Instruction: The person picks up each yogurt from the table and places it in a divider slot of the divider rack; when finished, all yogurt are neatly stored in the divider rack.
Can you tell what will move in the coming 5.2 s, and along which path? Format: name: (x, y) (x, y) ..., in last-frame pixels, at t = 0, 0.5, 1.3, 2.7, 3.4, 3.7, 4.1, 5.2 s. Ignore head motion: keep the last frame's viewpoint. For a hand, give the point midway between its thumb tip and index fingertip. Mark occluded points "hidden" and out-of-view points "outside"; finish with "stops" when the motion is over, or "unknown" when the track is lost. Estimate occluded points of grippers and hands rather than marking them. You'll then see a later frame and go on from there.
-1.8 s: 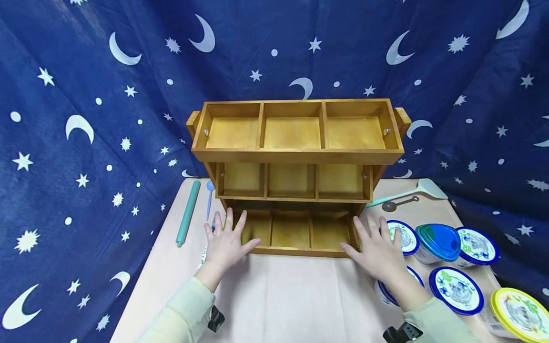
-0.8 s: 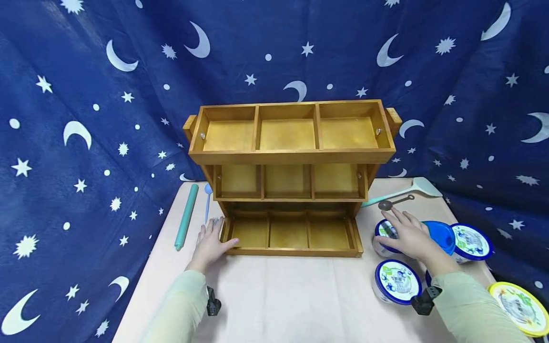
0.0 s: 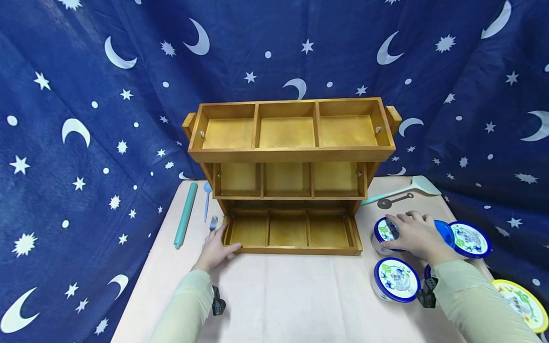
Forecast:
round yogurt tub with blue-rimmed white lid: (389, 235) (390, 234) (380, 219) (336, 224) stops
right hand: (391, 231) (392, 235) (387, 218) (342, 224) (343, 227) (358, 233) (369, 242) (380, 275)

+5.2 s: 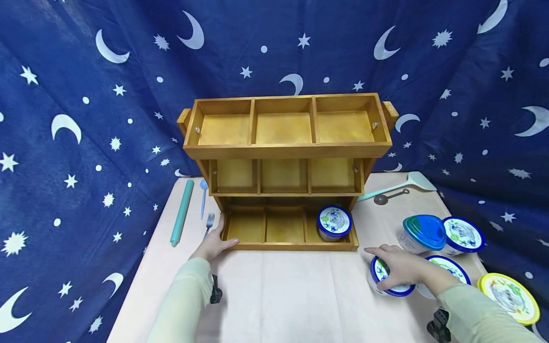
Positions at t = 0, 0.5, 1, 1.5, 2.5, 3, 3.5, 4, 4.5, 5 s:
round yogurt tub with blue-rimmed white lid: (390, 274) (381, 263) (374, 261) (352, 255) (291, 227) (281, 221) (281, 224) stops
right hand: (377, 270) (374, 262) (375, 263) (354, 257) (291, 230) (281, 223) (281, 225) (287, 233) (307, 239) (341, 232)

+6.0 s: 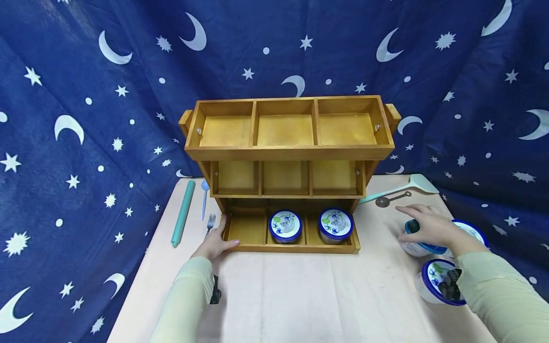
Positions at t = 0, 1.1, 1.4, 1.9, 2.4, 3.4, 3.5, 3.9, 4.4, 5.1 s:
triangular yogurt tub with blue lid: (422, 238) (412, 234) (405, 232) (397, 229) (394, 229) (355, 236) (348, 237) (319, 237) (282, 234) (254, 230)
right hand: (404, 224) (418, 231) (408, 227) (399, 225) (396, 224) (355, 236) (347, 237) (319, 238) (282, 237) (254, 232)

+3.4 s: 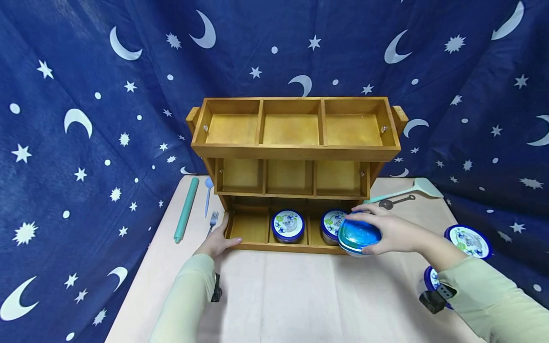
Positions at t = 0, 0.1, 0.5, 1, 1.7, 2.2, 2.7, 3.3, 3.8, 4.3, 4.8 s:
triangular yogurt tub with blue lid: (359, 237) (351, 238) (322, 237) (285, 233) (257, 228) (250, 224) stops
right hand: (358, 237) (351, 238) (322, 238) (286, 236) (257, 231) (251, 225) (247, 223) (250, 222) (254, 219) (258, 221) (272, 227)

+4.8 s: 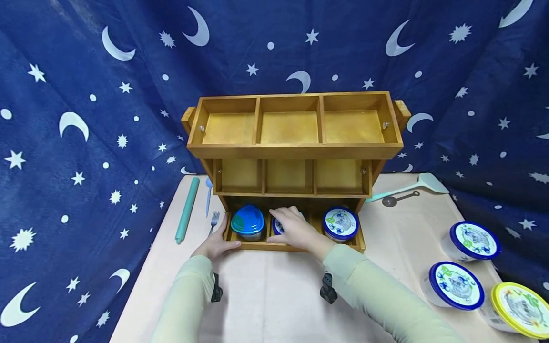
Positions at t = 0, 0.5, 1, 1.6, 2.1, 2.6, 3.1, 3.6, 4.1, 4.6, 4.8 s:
round yogurt tub with blue-rimmed white lid: (454, 285) (454, 285) (454, 285) (454, 285) (454, 285) (454, 285) (454, 285) (454, 292) (443, 278) (440, 273) (440, 273)
right hand: (272, 227) (289, 228) (316, 230) (351, 229) (379, 231) (407, 239) (426, 254) (430, 270) (420, 255) (429, 258) (433, 262)

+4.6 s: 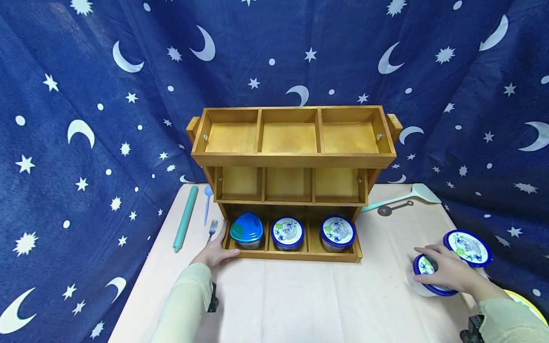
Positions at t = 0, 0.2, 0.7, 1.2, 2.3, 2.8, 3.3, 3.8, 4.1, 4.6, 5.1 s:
round yogurt tub with blue-rimmed white lid: (433, 273) (433, 274) (420, 265) (402, 239) (400, 207) (379, 197) (354, 192) (349, 189) (348, 187) stops
right hand: (424, 265) (428, 269) (421, 263) (403, 239) (402, 215) (387, 206) (367, 202) (357, 195) stops

